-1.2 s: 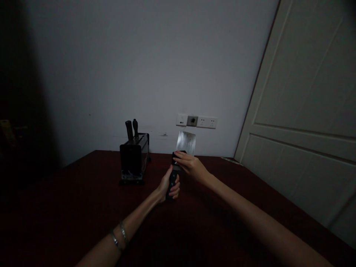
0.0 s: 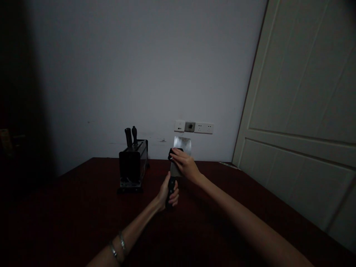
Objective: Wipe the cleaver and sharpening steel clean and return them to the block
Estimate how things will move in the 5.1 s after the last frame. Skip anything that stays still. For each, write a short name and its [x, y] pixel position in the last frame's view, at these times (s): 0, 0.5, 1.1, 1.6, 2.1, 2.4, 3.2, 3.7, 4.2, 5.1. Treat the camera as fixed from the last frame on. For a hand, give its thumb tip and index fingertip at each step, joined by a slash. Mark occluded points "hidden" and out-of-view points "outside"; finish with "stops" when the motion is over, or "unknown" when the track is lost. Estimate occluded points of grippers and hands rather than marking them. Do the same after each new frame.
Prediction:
black-handled cleaver: [181, 147] [177, 163] [183, 172] [176, 166] [180, 153] [176, 161] [181, 154] [182, 155] [182, 154] [181, 159]
black and white cloth: [174, 153] [181, 148] [180, 141] [179, 157] [179, 161] [183, 163] [177, 164] [176, 164] [177, 164] [194, 163]
left hand: [169, 172]/[175, 189] [169, 172]/[174, 189] [174, 177]/[180, 195] [169, 171]/[175, 189] [169, 172]/[175, 189] [171, 171]/[174, 187] [184, 188]/[174, 189] [185, 188]/[175, 189] [185, 187]/[175, 188] [171, 174]/[178, 182]
right hand: [175, 157]/[170, 152] [181, 152]/[177, 147] [179, 146]/[175, 140] [179, 163]/[174, 157] [179, 168]/[174, 162] [184, 171]/[178, 166] [180, 174]/[172, 171] [178, 176]/[170, 173] [180, 176]/[172, 172] [194, 157]/[194, 154]

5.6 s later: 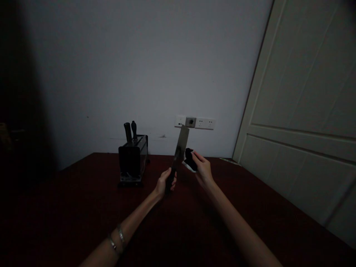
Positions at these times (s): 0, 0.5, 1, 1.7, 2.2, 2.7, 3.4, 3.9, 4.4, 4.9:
black and white cloth: [190, 160] [188, 161] [191, 163] [193, 161] [183, 159] [181, 161] [179, 162] [182, 163] [177, 165] [182, 164]
left hand: [172, 168]/[175, 176] [176, 172]/[178, 180] [183, 177]/[180, 179] [187, 179]/[182, 183] stops
right hand: [192, 153]/[191, 151] [189, 154]/[188, 151] [192, 155]/[191, 153] [194, 156]/[194, 152] [186, 170]/[177, 165] [186, 171]/[176, 167] [183, 172]/[173, 168] [187, 173]/[176, 170] [180, 172]/[170, 170] [186, 175]/[176, 170]

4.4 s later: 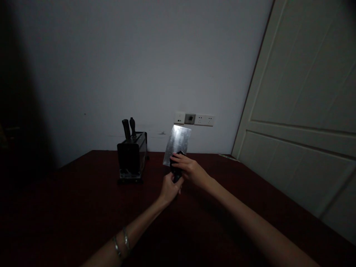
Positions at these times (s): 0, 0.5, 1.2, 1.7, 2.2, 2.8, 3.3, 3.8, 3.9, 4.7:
black-handled cleaver: [176, 149] [175, 150] [171, 149] [172, 150] [173, 150] [172, 152] [181, 151] [188, 138] [191, 133] [174, 145]
black and white cloth: [177, 162] [183, 161] [190, 167] [193, 181] [196, 184] stops
left hand: [186, 175]/[181, 179] [186, 174]/[182, 178] [182, 169]/[178, 174] [183, 169]/[178, 175] [183, 165]/[182, 172] [184, 158]/[183, 165] [182, 149]/[191, 154] [189, 140]/[204, 152] [189, 129]/[193, 138] [180, 130]/[180, 130]
right hand: [181, 169]/[170, 167] [187, 172]/[176, 167] [199, 172]/[190, 165] [194, 194]/[188, 185] [194, 187]/[192, 168] [184, 184]/[180, 168] [186, 171]/[183, 158] [195, 138]/[193, 134] [197, 129]/[196, 129] [175, 113]/[176, 117]

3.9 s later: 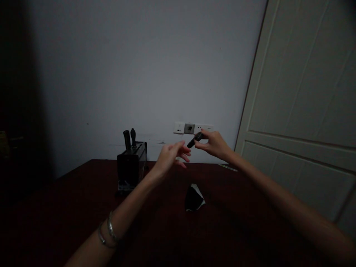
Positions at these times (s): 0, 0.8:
black-handled cleaver: [189, 146] [171, 159]
left hand: [186, 143]/[191, 152] [177, 144]/[178, 143]
right hand: [194, 142]/[194, 142] [173, 128]/[174, 131]

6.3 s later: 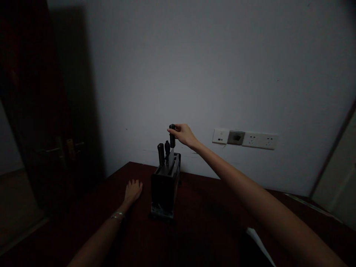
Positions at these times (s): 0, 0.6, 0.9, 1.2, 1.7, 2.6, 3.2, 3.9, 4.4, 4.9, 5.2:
black-handled cleaver: [172, 147] [173, 152] [172, 155] stops
left hand: [141, 183]/[138, 184] [141, 183]/[138, 184] [141, 183]/[138, 184] [141, 183]/[138, 184] [141, 183]/[138, 184] [141, 183]/[138, 184] [141, 183]/[138, 185] [140, 182]/[140, 182] [154, 129]/[156, 132] [165, 147]/[171, 148] [166, 150]/[171, 151]
right hand: [167, 130]/[169, 132] [168, 142]/[169, 146] [168, 147]/[169, 150] [168, 149]/[168, 150] [169, 150]/[168, 148] [168, 147]/[170, 144] [194, 165]/[193, 163] [201, 212]/[201, 204] stops

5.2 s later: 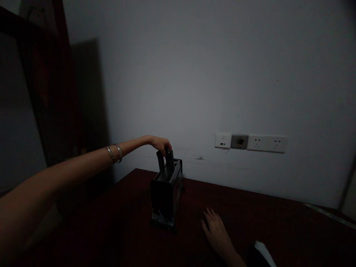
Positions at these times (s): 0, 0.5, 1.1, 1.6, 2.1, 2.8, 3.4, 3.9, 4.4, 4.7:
sharpening steel: [167, 156] [167, 156] [167, 156] [168, 153] [167, 150] [167, 148] [167, 144] [165, 137] [164, 124] [168, 112]
left hand: [164, 157]/[169, 157] [165, 156]/[168, 157] [165, 155]/[169, 155] [165, 150]/[170, 150] [165, 145]/[170, 145] [164, 137]/[170, 137] [164, 129]/[170, 130] [162, 119]/[168, 121] [161, 99]/[166, 101] [163, 88]/[168, 90]

